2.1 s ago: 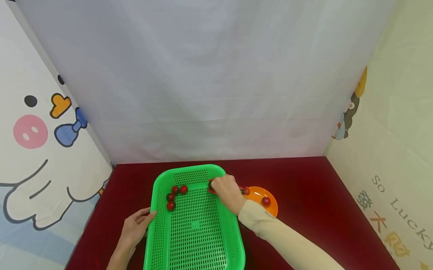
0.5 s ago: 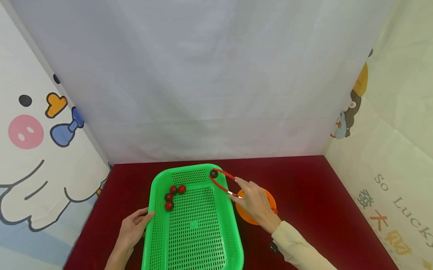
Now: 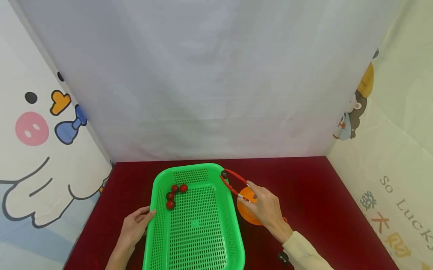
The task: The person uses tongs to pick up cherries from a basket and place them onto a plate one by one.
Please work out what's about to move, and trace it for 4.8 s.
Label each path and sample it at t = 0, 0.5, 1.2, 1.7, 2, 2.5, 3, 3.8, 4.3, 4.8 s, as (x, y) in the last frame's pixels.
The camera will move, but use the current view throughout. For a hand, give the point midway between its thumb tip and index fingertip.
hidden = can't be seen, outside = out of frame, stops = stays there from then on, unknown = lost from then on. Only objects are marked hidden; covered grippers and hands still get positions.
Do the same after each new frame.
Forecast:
red and steel tongs: (248, 194) (258, 201) (263, 210) (268, 217) (270, 222) (271, 224) (272, 224) (271, 215) (267, 206) (257, 201)
dark red cherry tomato: (225, 175) (233, 179) (240, 192) (244, 201) (247, 207) (247, 210) stops
right hand: (238, 188) (246, 194) (253, 205) (258, 212) (258, 216) (260, 217) (260, 218) (260, 210) (256, 199) (246, 197)

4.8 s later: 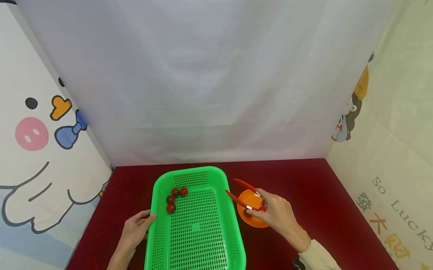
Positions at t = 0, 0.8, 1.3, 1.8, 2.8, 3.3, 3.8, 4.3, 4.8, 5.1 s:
red and steel tongs: (257, 202) (243, 196) (236, 192) (230, 190) (215, 189) (210, 189) (206, 190) (203, 193) stops
right hand: (247, 199) (234, 194) (227, 192) (222, 189) (205, 188) (202, 191) (198, 192) (196, 194) stops

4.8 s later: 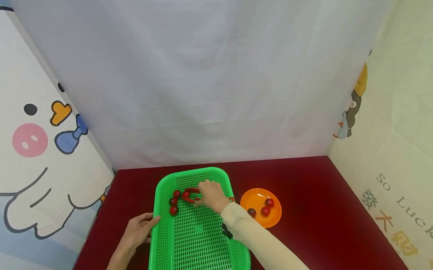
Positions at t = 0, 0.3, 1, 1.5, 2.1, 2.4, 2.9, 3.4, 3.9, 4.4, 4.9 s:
red and steel tongs: (204, 196) (205, 196) (211, 192) (216, 191) (224, 192) (229, 193) (238, 195) (249, 199) (262, 203) (270, 207) (274, 211)
red cherry tomato: (186, 195) (187, 194) (190, 189) (195, 186) (201, 184) (205, 182) (214, 181) (226, 182) (239, 185) (247, 190) (252, 197)
right hand: (197, 197) (199, 197) (203, 192) (206, 190) (214, 190) (218, 189) (228, 191) (239, 193) (251, 196) (259, 200) (263, 206)

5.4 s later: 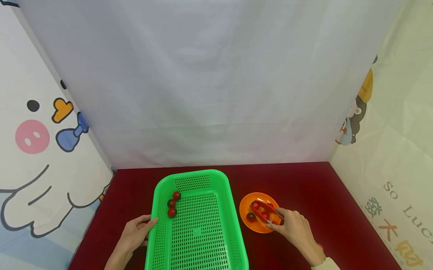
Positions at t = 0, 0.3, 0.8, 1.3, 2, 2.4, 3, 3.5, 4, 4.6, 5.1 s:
red and steel tongs: (276, 219) (276, 219) (277, 219) (276, 215) (263, 203) (255, 199) (243, 196) (233, 196) (225, 196) (215, 196) (208, 197)
right hand: (265, 213) (265, 215) (265, 214) (264, 209) (252, 196) (246, 194) (234, 194) (225, 195) (216, 193) (206, 195) (200, 198)

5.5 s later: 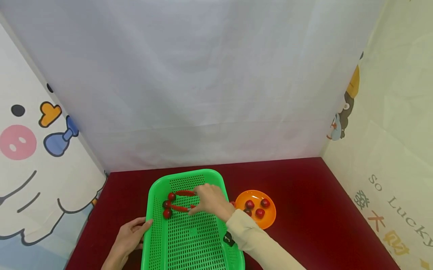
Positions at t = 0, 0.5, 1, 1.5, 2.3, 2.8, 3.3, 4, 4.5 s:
red and steel tongs: (197, 201) (191, 207) (189, 211) (190, 212) (197, 208) (206, 207) (214, 205) (227, 204) (237, 204)
red cherry tomato: (167, 214) (167, 214) (167, 214) (168, 213) (174, 207) (182, 205) (189, 199) (200, 193) (209, 189)
right hand: (190, 201) (188, 210) (185, 214) (186, 213) (191, 209) (199, 207) (205, 201) (217, 199) (227, 199)

